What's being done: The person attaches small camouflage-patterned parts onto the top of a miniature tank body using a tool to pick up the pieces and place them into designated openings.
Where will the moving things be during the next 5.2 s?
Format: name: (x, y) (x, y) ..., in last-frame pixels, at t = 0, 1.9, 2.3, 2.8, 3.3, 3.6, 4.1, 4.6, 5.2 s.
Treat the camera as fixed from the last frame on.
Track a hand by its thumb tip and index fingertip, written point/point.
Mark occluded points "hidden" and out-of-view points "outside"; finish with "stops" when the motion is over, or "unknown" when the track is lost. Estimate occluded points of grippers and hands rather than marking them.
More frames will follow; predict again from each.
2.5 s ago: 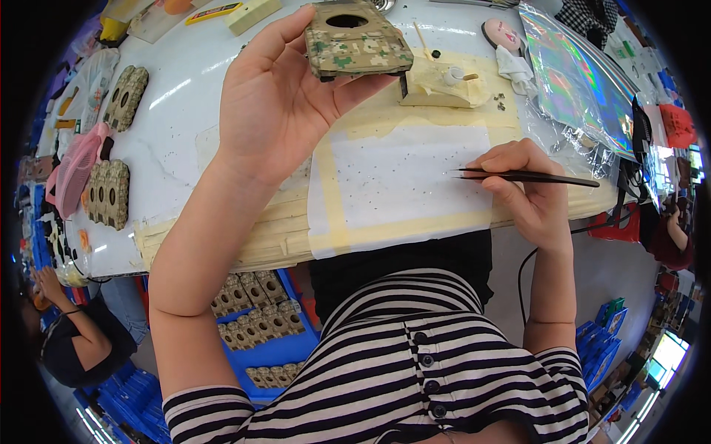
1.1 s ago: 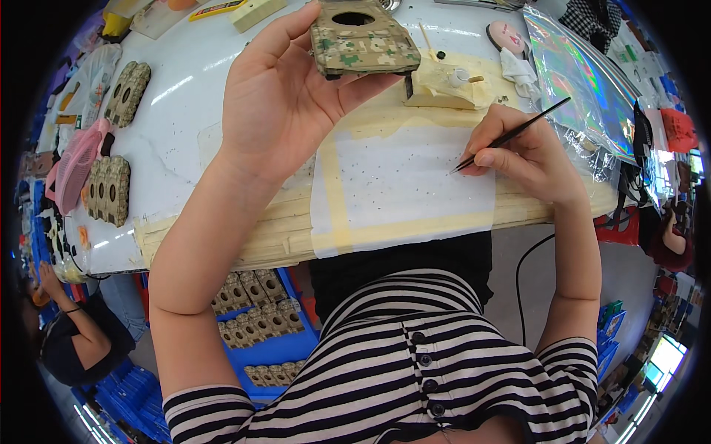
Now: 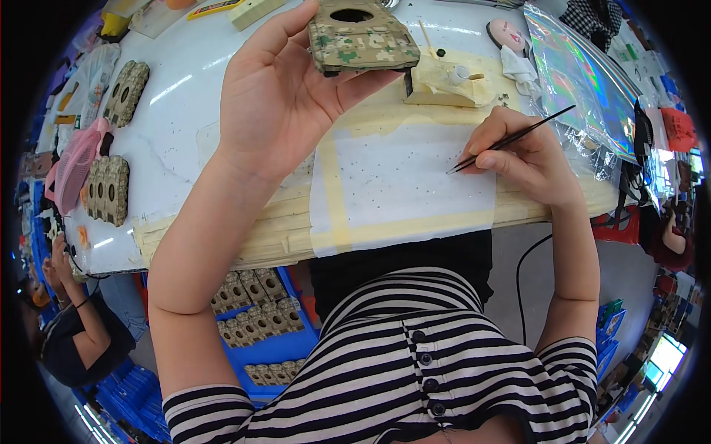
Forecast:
black tweezers: (511, 139) (511, 138) (514, 140) (530, 172) (516, 188) (517, 172) stops
right hand: (477, 161)/(478, 158) (477, 160)/(477, 157) (480, 160)/(483, 159) (494, 168)/(494, 170) (473, 189)/(482, 181) (481, 172)/(483, 171) stops

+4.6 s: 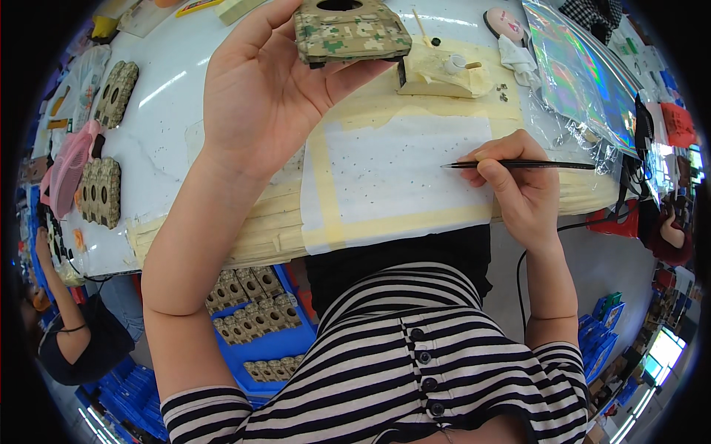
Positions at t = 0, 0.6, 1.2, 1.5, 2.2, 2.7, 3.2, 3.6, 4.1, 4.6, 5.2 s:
camouflage miniature tank body: (351, 27) (352, 27) hidden hidden (354, 31) (363, 35) stops
black tweezers: (517, 164) (517, 163) (518, 164) (518, 164) (586, 29) (528, 7) (528, 18) (527, 21) (526, 17) stops

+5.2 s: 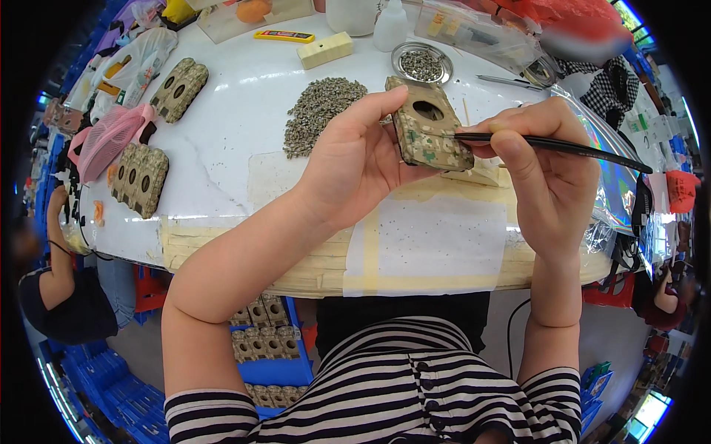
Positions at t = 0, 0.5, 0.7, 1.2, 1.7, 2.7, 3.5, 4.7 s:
right hand: (497, 139)/(497, 133) (499, 138)/(495, 130) (501, 135)/(497, 131) (500, 137)/(496, 133) (505, 137)/(500, 132) (502, 136)/(498, 132) (523, 135)/(517, 139) (535, 129)/(517, 135)

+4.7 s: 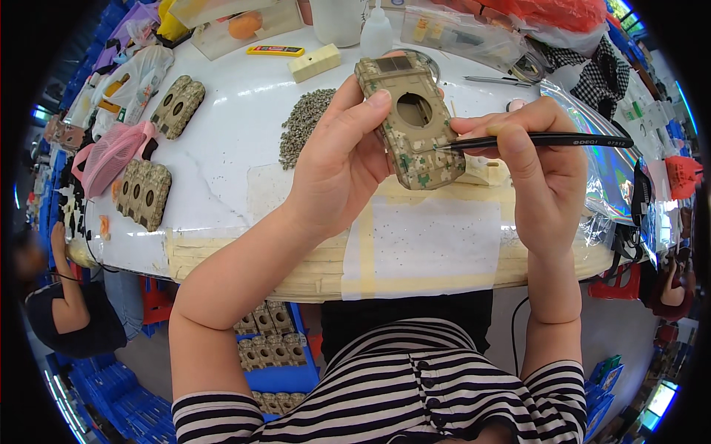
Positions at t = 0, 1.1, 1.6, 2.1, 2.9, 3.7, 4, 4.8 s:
black tweezers: (537, 140) (555, 160) (545, 152) (542, 151) (539, 151) stops
left hand: (376, 87)/(408, 62) (381, 89)/(411, 72) (375, 88)/(379, 60) (376, 92)/(378, 62) (375, 91)/(382, 65) (374, 95)/(392, 73) stops
right hand: (513, 125)/(497, 133) (548, 152)/(523, 144) (530, 131)/(506, 133) (516, 134)/(498, 134) (510, 138)/(497, 138) (497, 152)/(493, 142) (501, 149)/(494, 142) (503, 149)/(495, 141)

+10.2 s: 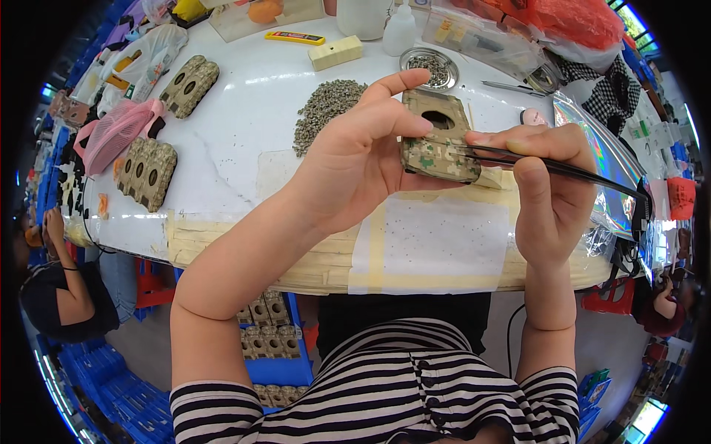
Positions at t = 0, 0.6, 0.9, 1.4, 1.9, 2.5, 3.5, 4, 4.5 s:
black tweezers: (554, 166) (550, 173) (547, 173) (546, 172) (545, 170) (545, 181) (537, 207) (547, 180) (544, 185)
left hand: (414, 111)/(431, 80) (418, 131)/(429, 84) (416, 132)/(428, 84) (419, 132)/(428, 84) (421, 134)/(428, 84) (420, 140)/(425, 85) (430, 140)/(418, 83) (422, 143)/(429, 84) (424, 144)/(430, 85)
right hand: (520, 159)/(513, 147) (495, 165)/(501, 150) (491, 166)/(499, 155) (490, 165)/(498, 153) (488, 162)/(495, 151) (497, 167)/(501, 158) (468, 188)/(491, 170) (488, 178)/(501, 156) (482, 180)/(498, 161)

